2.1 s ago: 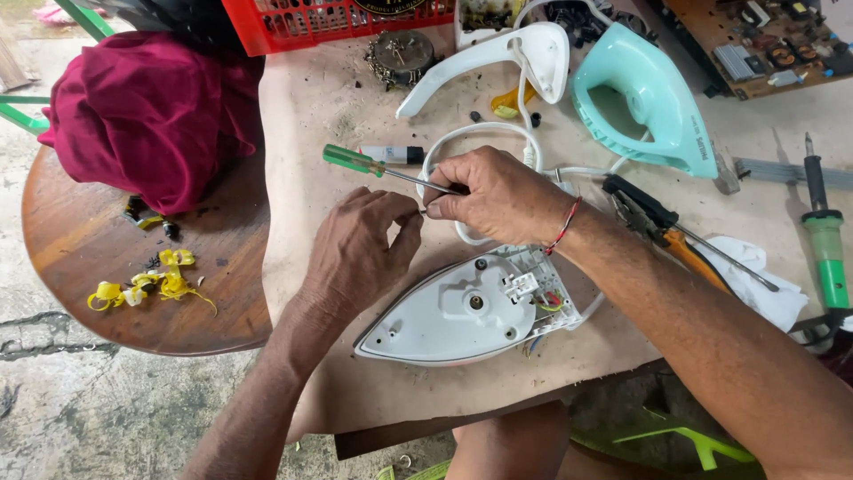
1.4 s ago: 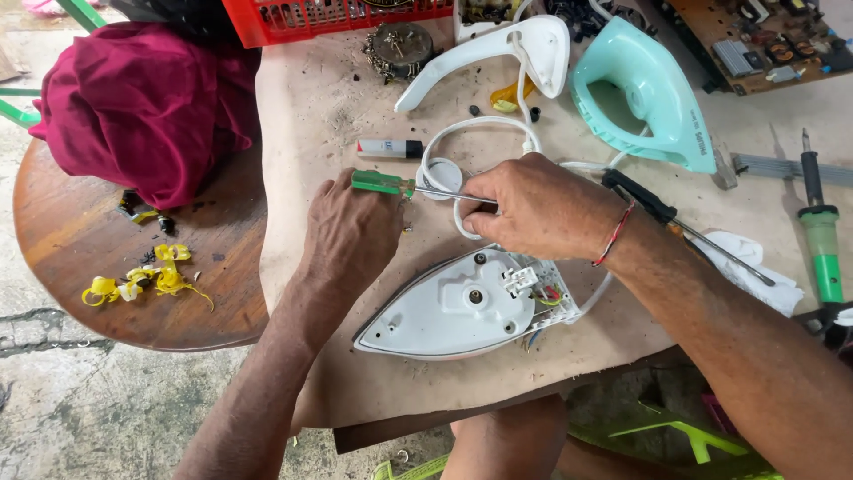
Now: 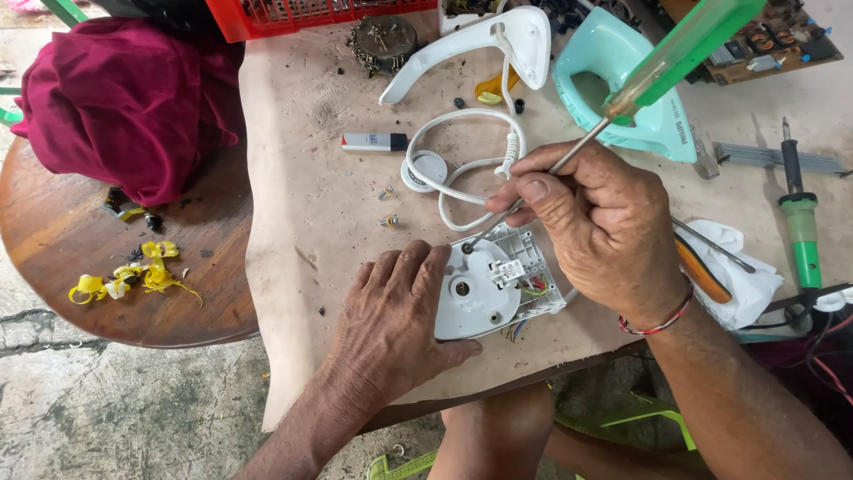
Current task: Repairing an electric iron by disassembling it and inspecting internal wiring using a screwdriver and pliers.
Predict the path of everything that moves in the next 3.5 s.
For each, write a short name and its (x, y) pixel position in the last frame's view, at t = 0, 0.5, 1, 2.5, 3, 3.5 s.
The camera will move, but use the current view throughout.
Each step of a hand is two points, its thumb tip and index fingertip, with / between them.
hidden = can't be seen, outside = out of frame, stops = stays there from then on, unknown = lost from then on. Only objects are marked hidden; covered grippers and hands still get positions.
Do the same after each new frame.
green-handled screwdriver: (604, 123) (565, 134) (677, 132) (787, 316) (625, 199) (606, 194)
left hand: (474, 356)/(444, 251) (475, 349)/(441, 245) (468, 351)/(455, 253) (492, 305)/(493, 279) (546, 268)/(552, 259) (537, 267)/(536, 264)
right hand: (525, 181)/(513, 175) (521, 193)/(495, 164) (576, 197)/(558, 175) outside/(777, 272) (732, 157)/(715, 126) (669, 138)/(696, 30)

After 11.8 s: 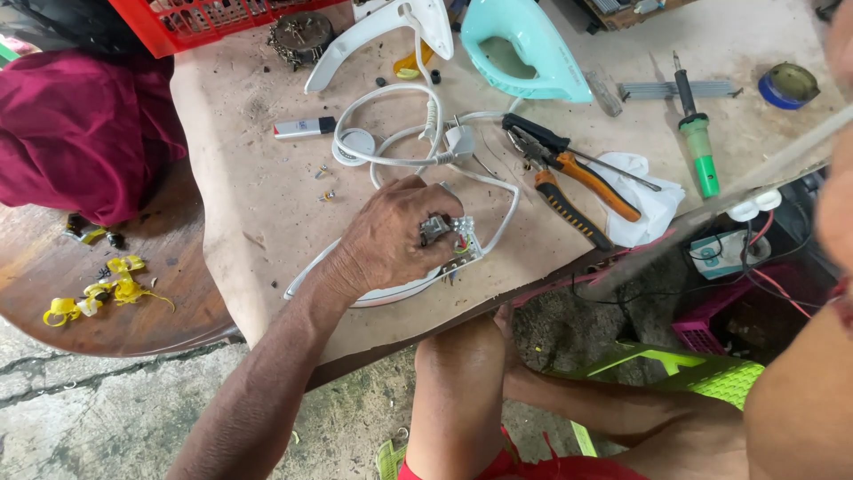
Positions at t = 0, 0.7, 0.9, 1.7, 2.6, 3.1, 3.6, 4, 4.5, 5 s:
left hand: (451, 234)/(459, 213) (453, 232)/(459, 213) (454, 231)/(463, 217) (441, 231)/(451, 186) (414, 235)/(417, 231) (418, 236)/(417, 240) (423, 246)/(420, 241) (423, 245)/(422, 241) (426, 249)/(421, 250) (428, 251)/(421, 249)

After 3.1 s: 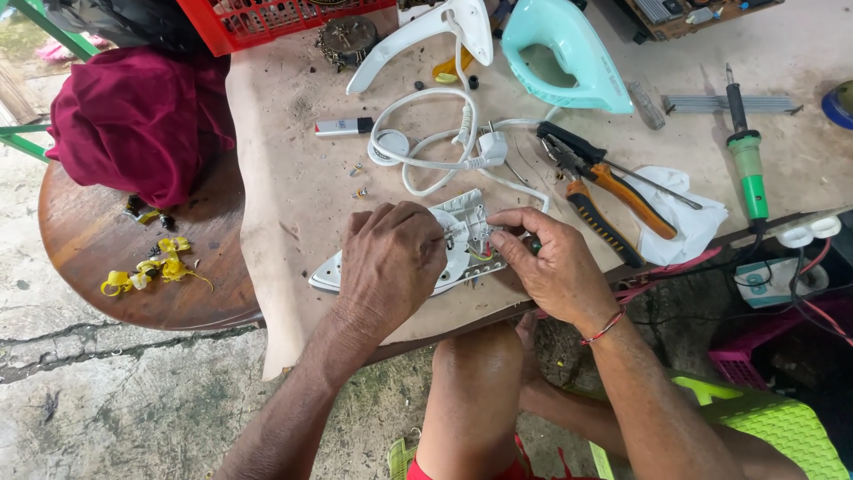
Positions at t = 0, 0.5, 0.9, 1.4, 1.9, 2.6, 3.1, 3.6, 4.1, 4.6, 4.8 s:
left hand: (438, 242)/(437, 245) (442, 252)/(439, 247) (442, 251)/(442, 247) (445, 256)/(441, 255) (447, 257)/(441, 255) (448, 241)/(448, 243) (434, 232)/(447, 222) (438, 234)/(439, 233) (434, 234)/(432, 233) (428, 232)/(429, 227) (429, 226)/(432, 224)

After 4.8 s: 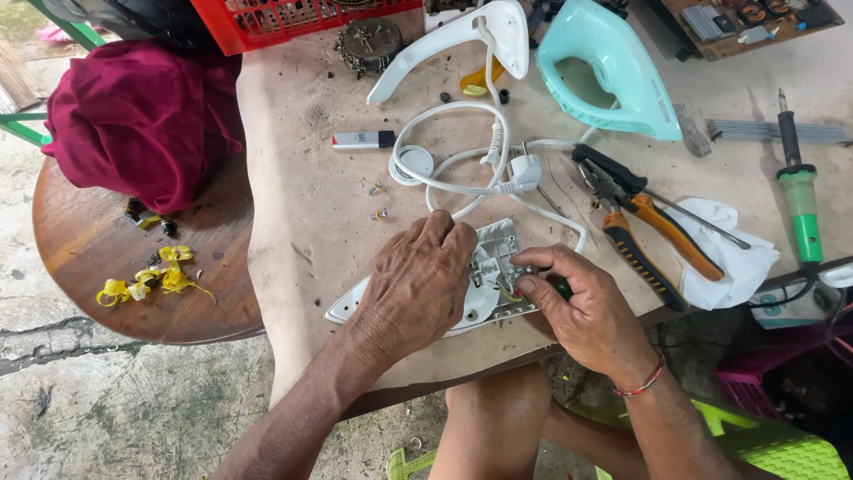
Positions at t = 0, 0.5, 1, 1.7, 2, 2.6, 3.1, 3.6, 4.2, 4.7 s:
green-handled screwdriver: (561, 285) (560, 284) (562, 285) (663, 345) (720, 379) (702, 312) (703, 329) (701, 364) outside outside
white iron base: (433, 288) (434, 286) (434, 291) (433, 306) (431, 304) (434, 299) (435, 303) (434, 306) stops
left hand: (459, 261)/(461, 257) (467, 261)/(473, 257) (488, 247)/(498, 245) (463, 292)/(491, 258) (467, 295)/(476, 250) (474, 316)/(482, 256) (479, 321)/(483, 268) (481, 328)/(500, 274) (526, 353)/(501, 264) (539, 343)/(470, 268)
right hand: (520, 271)/(510, 258) (521, 275)/(510, 259) (524, 273)/(515, 258) (524, 282)/(514, 248) (509, 273)/(495, 262) (552, 276)/(537, 273) (547, 288)/(529, 279) (543, 309)/(522, 296) (784, 361)/(750, 306) outside

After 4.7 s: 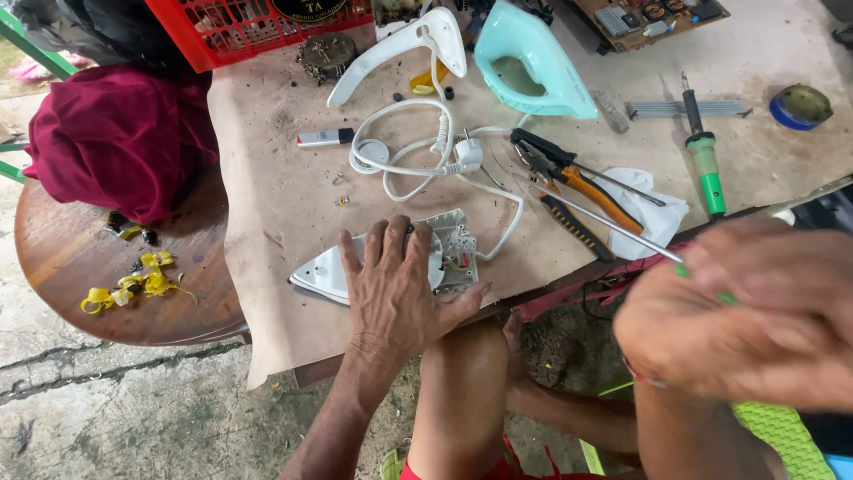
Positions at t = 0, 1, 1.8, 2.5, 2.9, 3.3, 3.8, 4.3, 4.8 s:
green-handled screwdriver: (653, 248) (514, 229) stops
white iron base: (389, 264) (364, 258) (365, 255) (360, 254) (359, 255) (357, 257) (355, 261) (358, 259) (363, 252)
thin metal precision screwdriver: (490, 177) (490, 177) (490, 177) (493, 170) (482, 217) (464, 261) (493, 309) (478, 301) (467, 312)
left hand: (485, 284)/(422, 226) (421, 332)/(414, 254) (413, 304)/(406, 277) (408, 305)/(404, 275) (416, 309)/(405, 273) (417, 312)/(405, 270) (427, 304)/(405, 296) (426, 308)/(411, 295) (424, 311)/(413, 296)
right hand: (806, 323)/(782, 295) (537, 286)/(524, 259) (541, 204)/(543, 213) (506, 180)/(509, 170) (484, 225)/(473, 217) (467, 274)/(463, 226) (491, 323)/(470, 300) (464, 307)/(459, 295) (450, 317)/(453, 304)

